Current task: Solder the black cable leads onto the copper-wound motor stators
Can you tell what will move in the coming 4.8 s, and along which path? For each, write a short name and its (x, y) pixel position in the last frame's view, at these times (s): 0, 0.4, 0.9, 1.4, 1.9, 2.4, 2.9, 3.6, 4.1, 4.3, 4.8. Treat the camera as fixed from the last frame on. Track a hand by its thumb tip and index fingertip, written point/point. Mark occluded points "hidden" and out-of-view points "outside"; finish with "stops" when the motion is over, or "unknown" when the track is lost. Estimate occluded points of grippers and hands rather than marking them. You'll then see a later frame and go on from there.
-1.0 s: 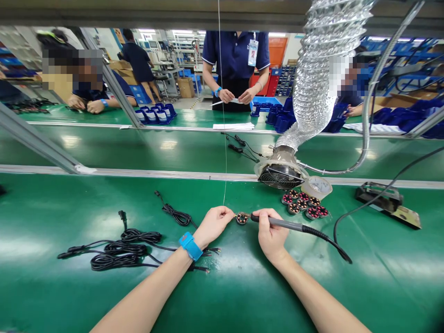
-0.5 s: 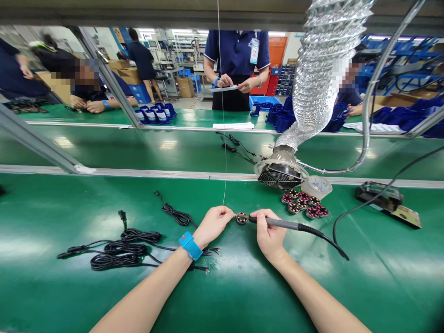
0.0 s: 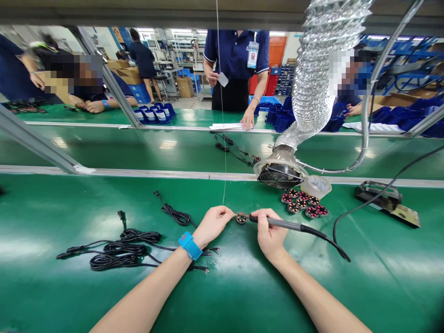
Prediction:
grey soldering iron: (277, 222) (278, 222) (269, 221) (249, 224) (248, 227) (248, 227) (248, 228) (253, 225) (266, 221) (282, 222) (277, 227)
right hand: (261, 212)/(252, 217) (262, 212)/(253, 217) (256, 208)/(250, 206) (241, 216)/(235, 203) (241, 217)/(233, 206) (241, 220)/(234, 208) (242, 219)/(234, 208) (245, 220)/(241, 206) (254, 211)/(252, 202) (268, 210)/(258, 215) (262, 216)/(252, 224)

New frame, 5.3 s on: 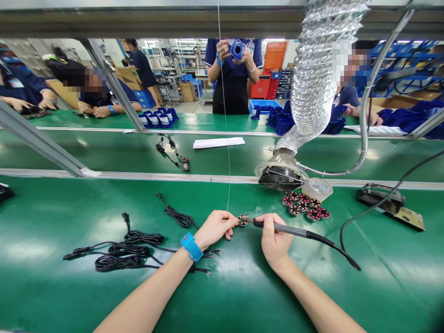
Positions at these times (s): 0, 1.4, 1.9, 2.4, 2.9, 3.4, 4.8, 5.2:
grey soldering iron: (281, 228) (253, 222) (250, 223) (247, 227) (249, 225) (255, 230) (327, 247) (319, 229)
thin silver solder wire: (228, 150) (229, 146) (229, 145) (230, 143) (217, 129) (211, 105) hidden (221, 150)
copper-wound motor stator: (243, 221) (243, 216) (242, 219) (239, 222) (236, 215) (230, 187) stops
bundled black cable: (181, 218) (180, 218) (181, 219) (181, 219) (181, 219) (188, 217) (168, 202) (168, 202)
left hand: (240, 220)/(237, 227) (237, 217)/(233, 223) (237, 219)/(237, 223) (236, 223)/(233, 229) (235, 207)/(233, 214) (213, 181)/(216, 187) (219, 222)/(223, 225) (219, 223)/(223, 225)
right hand: (268, 216)/(255, 222) (243, 221)/(241, 203) (242, 225)/(239, 206) (241, 221)/(234, 211) (241, 220)/(237, 209) (247, 218)/(244, 210) (312, 237)/(319, 226) (306, 220)/(314, 209)

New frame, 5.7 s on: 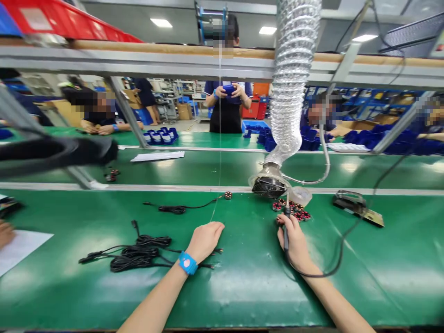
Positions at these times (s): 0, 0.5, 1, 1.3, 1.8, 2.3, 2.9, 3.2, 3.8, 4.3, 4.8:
grey soldering iron: (286, 231) (243, 232) (246, 225) stops
thin silver solder wire: (221, 162) (221, 155) (222, 157) (222, 156) (222, 155) (222, 154) (221, 155) (227, 155) (222, 156) stops
copper-wound motor stator: (280, 221) (235, 223) stops
left hand: (221, 226)/(224, 230) (228, 214)/(225, 224) (233, 220)/(231, 225) (232, 219)/(231, 224) (233, 224)/(230, 227) (230, 216)/(228, 221) (234, 223)/(232, 228) (233, 219)/(232, 223) (231, 216)/(230, 222) (232, 217)/(231, 223) (235, 219)/(232, 227)
right hand: (281, 228)/(277, 216) (241, 231)/(234, 216) (239, 227)/(236, 212) (237, 227)/(235, 213) stops

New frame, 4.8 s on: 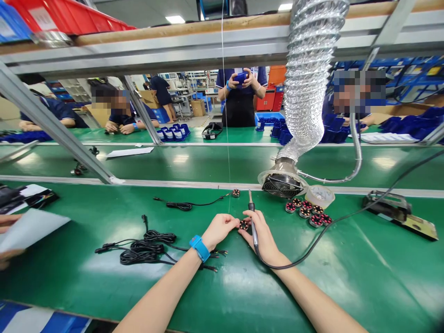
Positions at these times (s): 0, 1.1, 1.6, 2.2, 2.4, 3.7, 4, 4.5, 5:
bundled black cable: (160, 237) (160, 237) (163, 237) (174, 235) stops
left hand: (242, 220)/(239, 228) (225, 234)/(225, 239) (221, 227)/(218, 232) (234, 224)/(234, 224) (237, 224)/(238, 223) (238, 223)/(238, 229) stops

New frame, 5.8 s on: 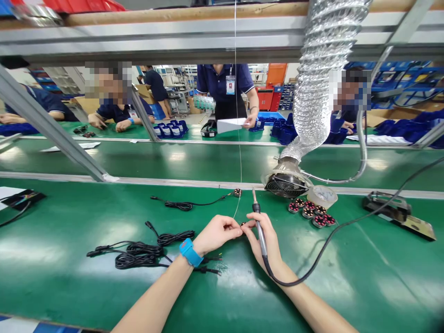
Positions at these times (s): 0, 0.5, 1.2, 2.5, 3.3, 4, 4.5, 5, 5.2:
grey soldering iron: (261, 231) (258, 233) (277, 231) (265, 230) (255, 231) (254, 229) (256, 228) (280, 233) (280, 235)
thin silver solder wire: (240, 151) (234, 152) (229, 155) (230, 156) (234, 156) stops
left hand: (245, 231)/(241, 236) (242, 227)/(238, 231) (240, 221)/(235, 226) (239, 221)/(236, 225) (242, 223)/(238, 228) (239, 224)/(235, 228) stops
right hand: (247, 226)/(248, 218) (248, 225)/(245, 217) (262, 222)/(253, 224) (252, 218)/(246, 211) (246, 225)/(240, 213) (246, 227)/(240, 212) (246, 226)/(243, 211) (265, 223)/(257, 227) (266, 224)/(256, 231)

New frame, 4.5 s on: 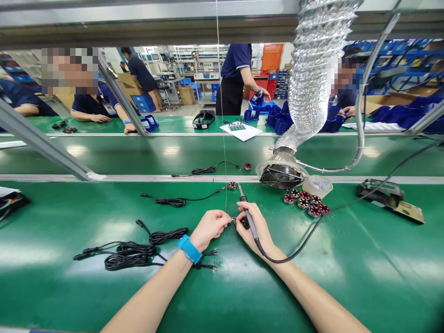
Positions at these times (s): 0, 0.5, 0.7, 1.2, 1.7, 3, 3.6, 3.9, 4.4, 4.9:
grey soldering iron: (251, 222) (275, 227) (275, 228) (273, 227) (276, 226) (249, 227) (248, 229) (248, 231) (249, 229) (253, 225)
right hand: (241, 220)/(237, 205) (260, 216)/(251, 221) (260, 218)/(251, 225) (257, 217)/(248, 224) (262, 216)/(253, 222) (238, 220)/(235, 207) (239, 222)/(234, 211) (239, 223)/(235, 212) (242, 227)/(236, 211) (242, 223)/(242, 208)

